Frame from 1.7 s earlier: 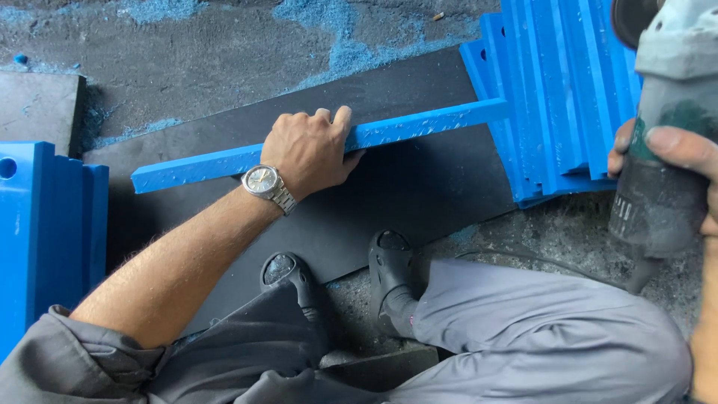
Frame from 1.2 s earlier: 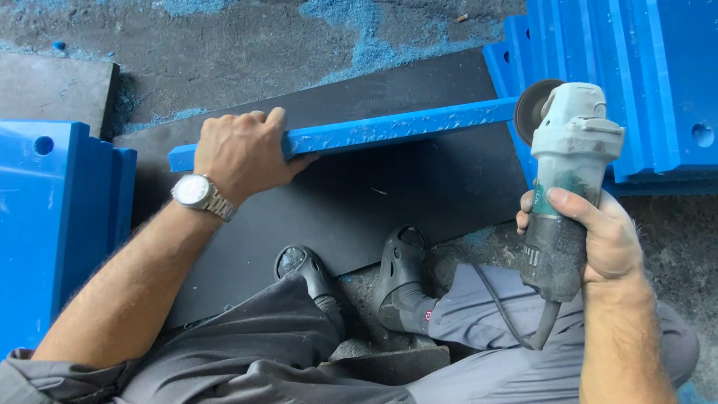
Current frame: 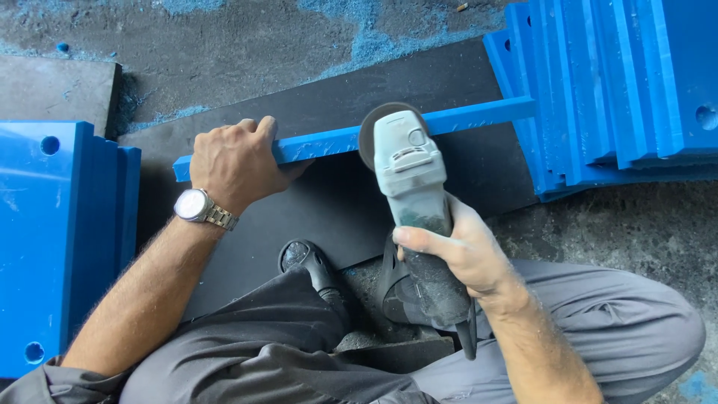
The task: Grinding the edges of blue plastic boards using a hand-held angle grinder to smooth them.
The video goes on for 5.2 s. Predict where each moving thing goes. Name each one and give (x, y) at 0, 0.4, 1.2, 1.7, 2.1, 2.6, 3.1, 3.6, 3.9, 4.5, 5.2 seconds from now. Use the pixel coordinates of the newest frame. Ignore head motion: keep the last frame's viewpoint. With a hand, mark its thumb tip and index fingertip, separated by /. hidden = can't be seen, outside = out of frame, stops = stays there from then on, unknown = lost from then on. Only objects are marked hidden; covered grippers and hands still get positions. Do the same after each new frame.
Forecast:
angle grinder: (417, 208) (537, 199) (491, 201) (534, 189) (514, 187) (429, 193) (414, 199) (440, 200) (398, 206) (362, 205) (333, 200)
blue plastic board: (353, 139) (355, 135) (353, 133) (351, 131) (349, 130) (353, 133) (354, 139) (351, 134) (338, 134) (340, 131) (363, 117)
left hand: (304, 164)/(263, 130) (308, 161)/(262, 134) (308, 159)/(260, 134) (307, 157)/(258, 139) (308, 155)/(257, 137) (303, 158)/(256, 131) (275, 167)/(222, 141) (277, 162)/(221, 141) (277, 163)/(218, 136) (266, 160)/(211, 133) (243, 151)/(199, 135)
right hand: (401, 234)/(402, 212) (522, 208)/(511, 194) (473, 216)/(469, 199) (517, 195)/(509, 185) (498, 197)/(492, 179) (412, 216)/(413, 194) (395, 223)/(399, 198) (420, 218)/(422, 199) (379, 233)/(384, 205) (340, 232)/(351, 202) (316, 227)/(326, 198)

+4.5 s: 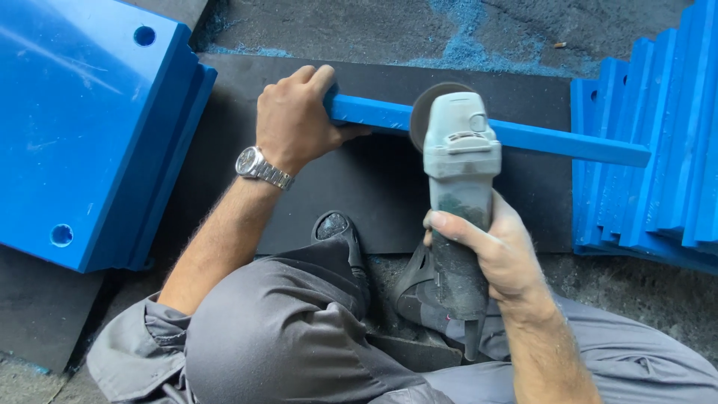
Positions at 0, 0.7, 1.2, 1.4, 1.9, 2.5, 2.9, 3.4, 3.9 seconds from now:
angle grinder: (460, 200) (441, 185) (371, 166) (428, 176) (354, 169) (367, 182) (580, 230) (613, 241) (654, 242)
blue plastic board: (449, 123) (486, 117) (464, 111) (483, 113) (467, 118) (468, 119) (464, 125) (452, 130) (449, 138)
left hand: (365, 127)/(328, 83) (349, 111)/(319, 82) (344, 105)/(317, 76) (349, 111)/(316, 77) (345, 108)/(318, 78) (346, 114)/(320, 83) (352, 120)/(326, 89) (345, 125)/(325, 94) (343, 132)/(322, 98)
right hand: (437, 217)/(442, 194) (422, 204)/(426, 181) (346, 189)/(359, 165) (407, 194)/(412, 174) (329, 190)/(344, 164) (353, 190)/(355, 181) (594, 216)/(559, 207) (624, 243)/(588, 223) (669, 236)/(621, 230)

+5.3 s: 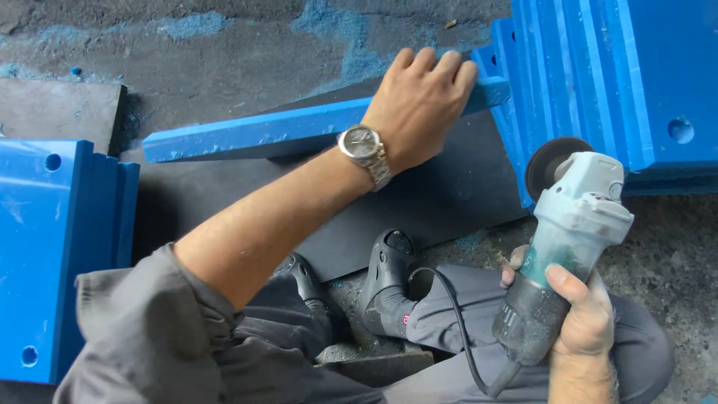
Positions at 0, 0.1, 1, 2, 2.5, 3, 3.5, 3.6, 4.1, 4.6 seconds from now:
angle grinder: (563, 249) (569, 251) (568, 241) (515, 242) (514, 238) (529, 239) (443, 241) (486, 237) (402, 240) (350, 240)
blue plastic board: (325, 123) (322, 129) (341, 161) (341, 161) (347, 161) (349, 158) (341, 159) (337, 157) (338, 157) (343, 149)
left hand: (439, 100)/(456, 75) (435, 114)/(436, 81) (277, 196)/(235, 172) (282, 195)/(237, 175) (281, 196)/(246, 169) (282, 190)/(245, 165) (277, 190)/(245, 155) (279, 187)/(245, 153) (276, 189)/(233, 150) (257, 182)/(225, 152)
right hand: (551, 268)/(538, 229) (551, 276)/(543, 226) (560, 255)/(540, 217) (497, 255)/(490, 220) (500, 249)/(492, 219) (516, 250)/(503, 224) (424, 259)/(421, 231) (471, 253)/(459, 227) (384, 258)/(388, 226) (327, 263)/(340, 226)

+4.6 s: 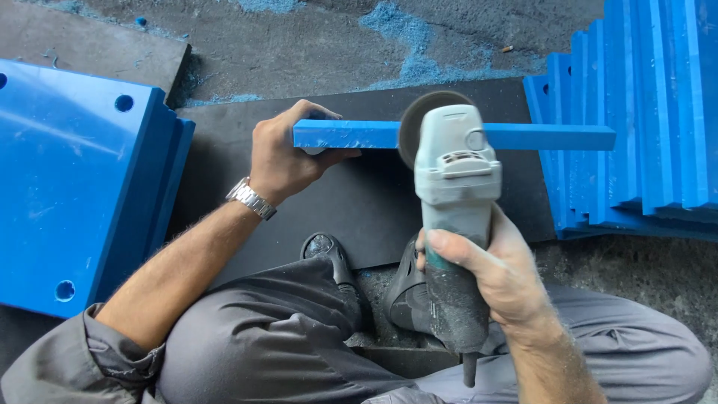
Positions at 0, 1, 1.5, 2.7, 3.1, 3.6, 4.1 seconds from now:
angle grinder: (455, 219) (520, 234) (424, 227) (450, 235) (374, 245) (608, 266) (563, 263)
blue plastic board: (449, 136) (442, 135) (456, 131) (458, 138) (452, 152) (459, 158) (444, 156)
left hand: (355, 155)/(333, 120) (351, 152)/(323, 122) (345, 144)/(316, 115) (350, 152)/(319, 121) (343, 163)/(323, 132) (351, 177)/(337, 141) (354, 173)/(340, 136)
right hand: (440, 236)/(436, 207) (505, 239)/(496, 206) (404, 247)/(406, 213) (434, 247)/(433, 212) (366, 258)/(364, 228) (638, 253)/(579, 242) (577, 267)/(535, 246)

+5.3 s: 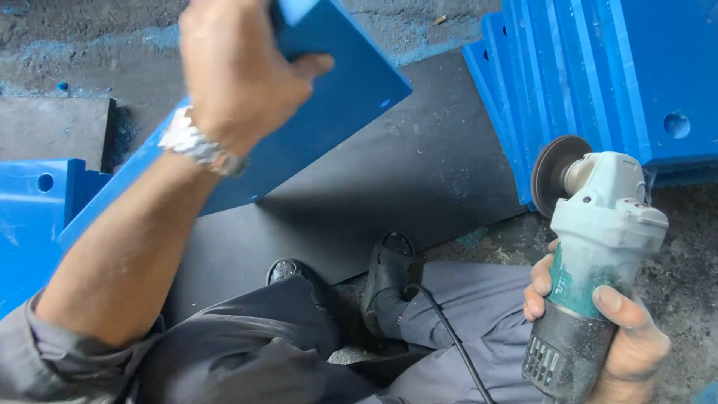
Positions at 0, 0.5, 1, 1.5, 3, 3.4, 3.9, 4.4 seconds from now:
angle grinder: (589, 269) (603, 271) (586, 280) (552, 245) (530, 248) (507, 248) (397, 271) (348, 277)
blue plastic board: (286, 129) (316, 133) (327, 141) (346, 183) (350, 188) (348, 187) (333, 191) (329, 190)
left hand: (321, 60)/(280, 13) (438, 78)/(446, 54) (221, 185)/(180, 162) (231, 239)/(203, 218) stops
right hand: (601, 291)/(555, 239) (604, 306)/(573, 253) (569, 303)/(569, 248) (540, 258)/(530, 225) (512, 262)/(507, 232) (491, 259)/(485, 231) (376, 300)/(384, 262) (325, 299)/(341, 257)

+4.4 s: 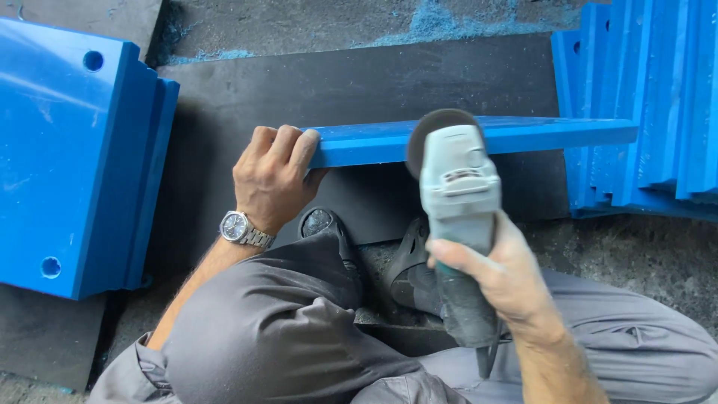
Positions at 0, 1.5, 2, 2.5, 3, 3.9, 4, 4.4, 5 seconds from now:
angle grinder: (460, 228) (352, 220) (357, 221) (374, 223) (429, 237) (618, 230) (627, 227) (572, 235) (657, 238)
blue plastic board: (449, 139) (447, 131) (439, 132) (437, 131) (447, 130) (464, 138) (462, 138) (443, 144) (471, 121)
left hand: (329, 161)/(315, 133) (320, 142)/(290, 124) (316, 143)/(291, 121) (324, 144)/(290, 119) (331, 148)/(291, 122) (344, 157)/(314, 128) (344, 157)/(312, 127) (341, 160)/(312, 130) (346, 148)/(330, 122)
right hand: (440, 242)/(448, 208) (325, 247)/(345, 202) (331, 240)/(351, 205) (350, 237)/(369, 202) (408, 239)/(410, 212) (631, 217)/(590, 200) (651, 215)/(612, 199) (578, 233)/(547, 217) (657, 253)/(645, 219)

